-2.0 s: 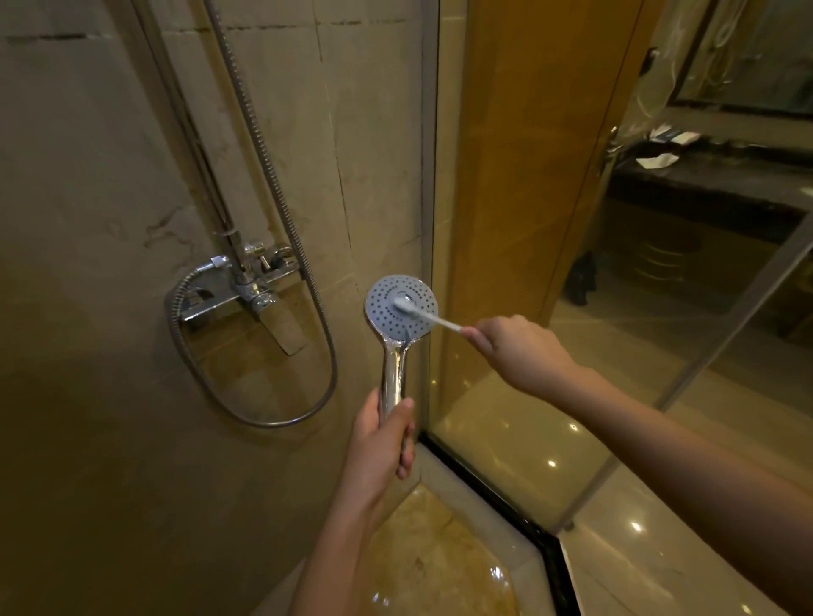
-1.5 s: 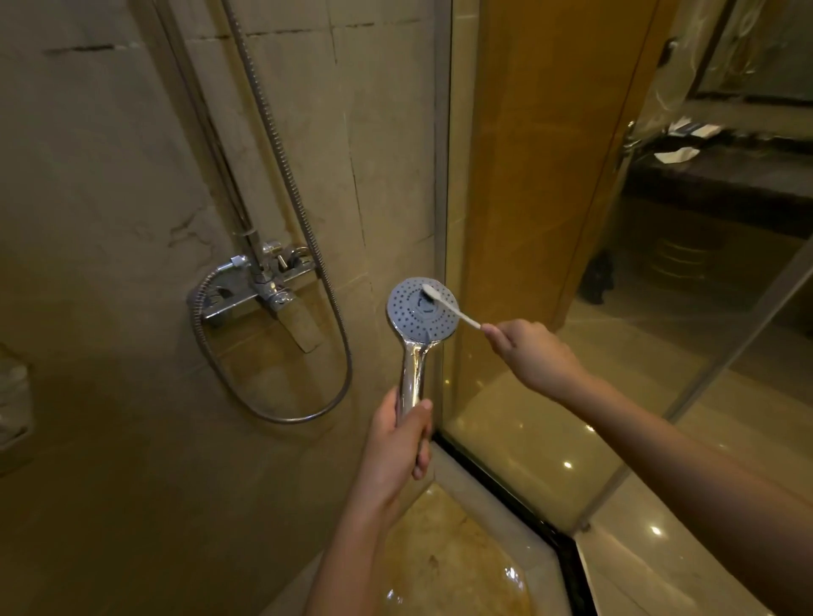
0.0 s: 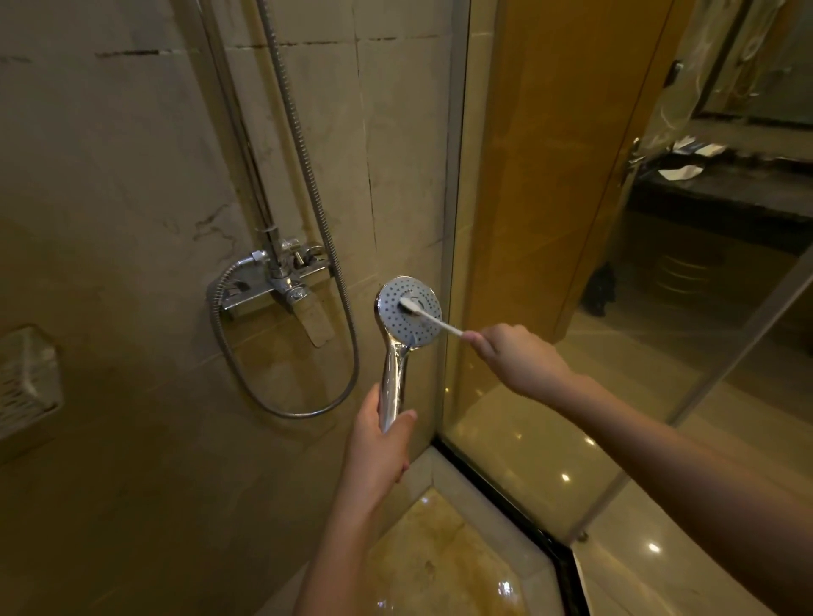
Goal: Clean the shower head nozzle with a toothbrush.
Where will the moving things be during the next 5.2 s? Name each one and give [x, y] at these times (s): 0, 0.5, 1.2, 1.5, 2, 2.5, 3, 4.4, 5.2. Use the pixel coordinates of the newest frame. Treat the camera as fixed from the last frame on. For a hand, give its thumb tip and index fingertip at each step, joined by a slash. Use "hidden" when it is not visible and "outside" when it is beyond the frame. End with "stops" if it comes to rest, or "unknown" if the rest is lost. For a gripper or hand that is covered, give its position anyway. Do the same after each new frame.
chrome handheld shower head: [400, 345] [399, 344] [408, 352] [401, 347] [391, 342] [388, 348] stops
white toothbrush: [440, 323] [431, 328] [459, 308] [462, 312] [447, 310] [440, 320] [446, 333] [441, 301] [440, 324]
left hand: [411, 408]/[410, 383] [411, 408]/[403, 374] [414, 415]/[402, 376] [409, 412]/[397, 374] [400, 407]/[400, 380] [400, 409]/[400, 399] [396, 408]/[390, 413] [397, 418]/[372, 375] [399, 413]/[397, 407]
right hand: [461, 334]/[480, 363] [453, 338]/[472, 367] [473, 319]/[493, 349] [479, 323]/[497, 351] [466, 320]/[486, 347] [460, 325]/[483, 351] [467, 335]/[491, 358] [456, 313]/[474, 341] [459, 333]/[485, 359]

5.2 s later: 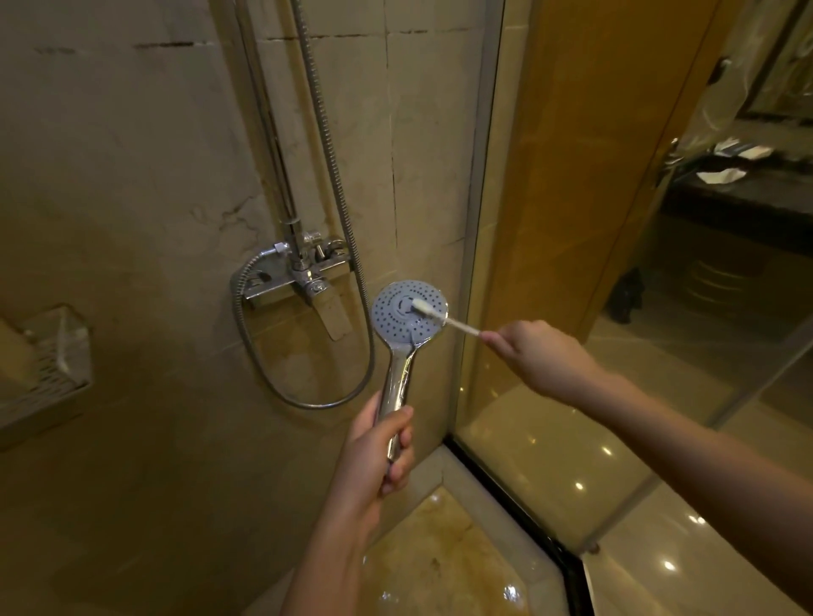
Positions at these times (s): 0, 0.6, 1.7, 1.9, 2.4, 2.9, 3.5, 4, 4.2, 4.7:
chrome handheld shower head: [404, 349] [393, 357] [377, 359] [375, 363] [339, 364] [301, 372] [216, 399] [189, 439] [155, 437] [142, 443]
white toothbrush: [457, 324] [450, 348] [431, 315] [429, 313] [394, 320] [356, 316] [266, 341] outside outside outside
left hand: [411, 412]/[409, 406] [404, 414]/[396, 418] [388, 429]/[381, 388] [386, 432]/[378, 389] [352, 430]/[346, 390] [314, 440]/[301, 395] [232, 468]/[218, 424] [173, 494]/[192, 481] [143, 498]/[160, 467] [134, 499]/[134, 466]
right hand: [476, 334]/[501, 362] [472, 348]/[501, 374] [449, 326]/[476, 355] [446, 326]/[474, 352] [409, 330]/[440, 356] [373, 327]/[405, 351] [290, 340]/[328, 360] [87, 362]/[83, 356] outside outside

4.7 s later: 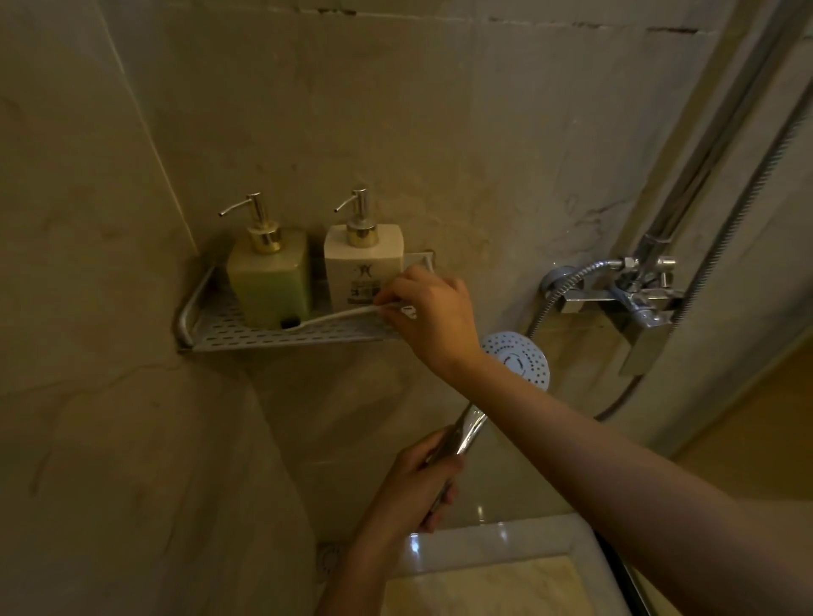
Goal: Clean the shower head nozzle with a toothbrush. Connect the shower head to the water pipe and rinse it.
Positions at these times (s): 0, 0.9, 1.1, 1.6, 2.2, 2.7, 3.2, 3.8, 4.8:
chrome handheld shower head: [483, 406] [545, 394] [653, 345] outside outside outside outside outside outside
white toothbrush: [348, 312] [364, 322] [364, 322] hidden hidden hidden hidden hidden hidden
flexible metal shower hose: [681, 309] [681, 309] [681, 309] [681, 309] [681, 309] [773, 39] outside [797, 120] [574, 499]
left hand: [462, 453]/[473, 424] [538, 422]/[553, 422] [619, 389]/[632, 408] outside outside outside outside outside [741, 347]/[772, 380]
right hand: [386, 308]/[381, 300] [562, 341]/[550, 329] [714, 393]/[695, 391] outside outside outside outside outside [800, 412]/outside

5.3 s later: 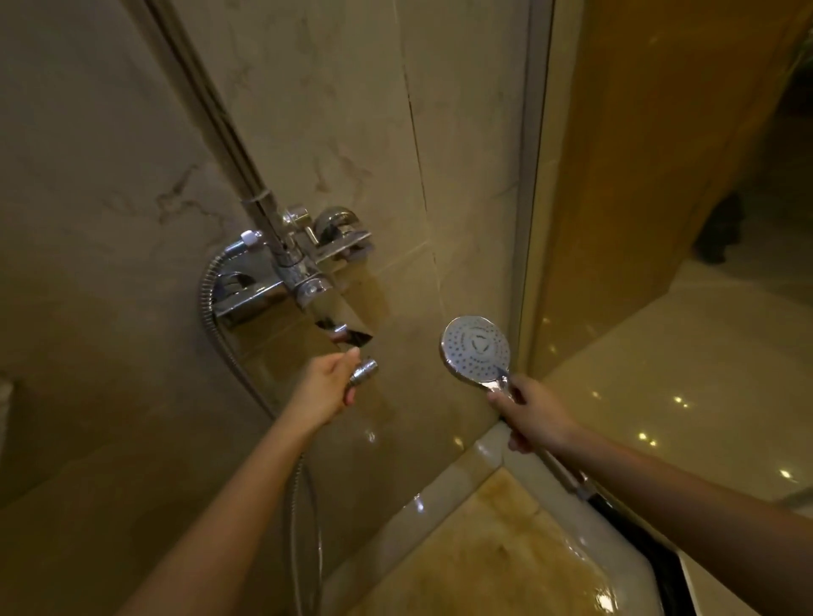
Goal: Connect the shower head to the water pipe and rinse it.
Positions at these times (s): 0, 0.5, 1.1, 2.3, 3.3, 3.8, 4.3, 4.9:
chrome handheld shower head: [500, 385] [465, 394] [451, 389] [538, 432] [540, 427] [545, 438] [547, 428] [544, 425]
flexible metal shower hose: [295, 508] [363, 516] [330, 570] [427, 533] [426, 530] [427, 529] [399, 504] [431, 526]
chrome faucet lever: [337, 318] [331, 310] [331, 310] [331, 338] stops
left hand: [356, 347]/[363, 383] [354, 329]/[367, 342] [358, 329]/[364, 362] [509, 393]/[511, 419] [532, 413]/[528, 425] [518, 392]/[515, 407] [547, 455]/[542, 469] [541, 401]/[537, 418]
right hand: [487, 390]/[502, 401] [461, 396]/[465, 390] [448, 394]/[447, 380] [540, 404]/[520, 431] [543, 409]/[523, 428] [547, 415]/[526, 435] [555, 410]/[532, 421] [549, 404]/[525, 415]

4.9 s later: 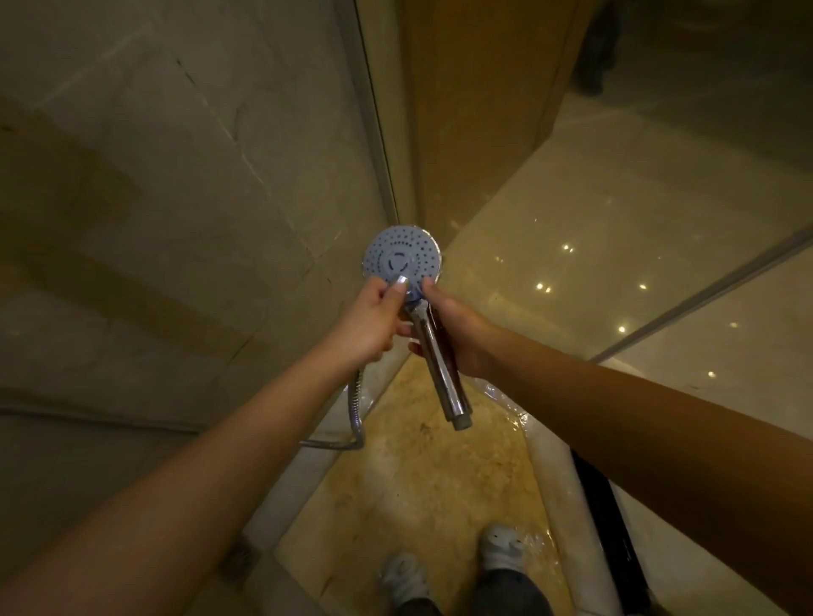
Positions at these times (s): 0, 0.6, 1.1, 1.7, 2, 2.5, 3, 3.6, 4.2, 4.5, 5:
chrome handheld shower head: [418, 305] [418, 298] [428, 312] [433, 318] [433, 322] [433, 315] [423, 320] [432, 332] [437, 316] [428, 321] [407, 281]
flexible metal shower hose: [330, 445] [339, 460] [326, 461] [327, 437] [331, 457] [326, 448] [334, 455] [339, 456] [361, 473] [365, 456] [291, 462]
left hand: [403, 275]/[401, 299] [410, 295]/[413, 316] [399, 306]/[390, 330] [390, 279]/[381, 295] [423, 293]/[419, 304] [392, 300]/[387, 319] [409, 280]/[407, 299] [408, 277]/[407, 299] [429, 302]/[434, 328] [397, 287]/[406, 307] [321, 284]/[324, 307]
right hand: [419, 276]/[395, 298] [418, 269]/[396, 288] [428, 278]/[406, 305] [430, 286]/[412, 312] [428, 286]/[408, 316] [427, 280]/[411, 306] [423, 276]/[405, 322] [425, 297]/[409, 334] [432, 282]/[411, 315] [425, 285]/[408, 316] [393, 291]/[408, 265]

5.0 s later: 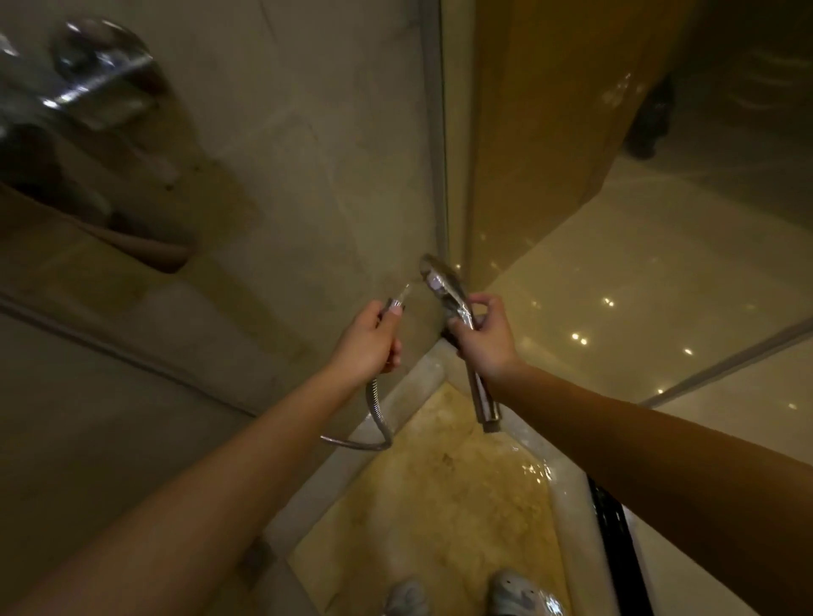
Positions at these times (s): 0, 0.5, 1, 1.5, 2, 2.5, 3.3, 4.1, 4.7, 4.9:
chrome handheld shower head: [462, 311] [418, 304] [426, 302] [443, 303] [553, 269] [705, 221] outside [777, 87] outside outside
flexible metal shower hose: [356, 445] [290, 458] [268, 458] [281, 490] [273, 469] [303, 522] outside outside outside outside
chrome faucet lever: [108, 222] [110, 204] [112, 203] [100, 205] stops
left hand: [396, 305]/[397, 323] [269, 242]/[274, 266] [269, 235]/[270, 262] [342, 317]/[338, 338] [441, 372]/[439, 392] [544, 399]/[559, 420] [560, 441]/[593, 491] [547, 403]/[524, 415] [599, 422]/[605, 454] [580, 414]/[593, 449]
right hand: [449, 318]/[464, 298] [400, 317]/[415, 295] [405, 305]/[449, 275] [426, 291]/[440, 289] [571, 250]/[536, 251] [751, 188]/[670, 192] [788, 208]/[723, 65] [691, 177]/[723, 72] [762, 154]/[696, 126] [712, 175]/[650, 117]

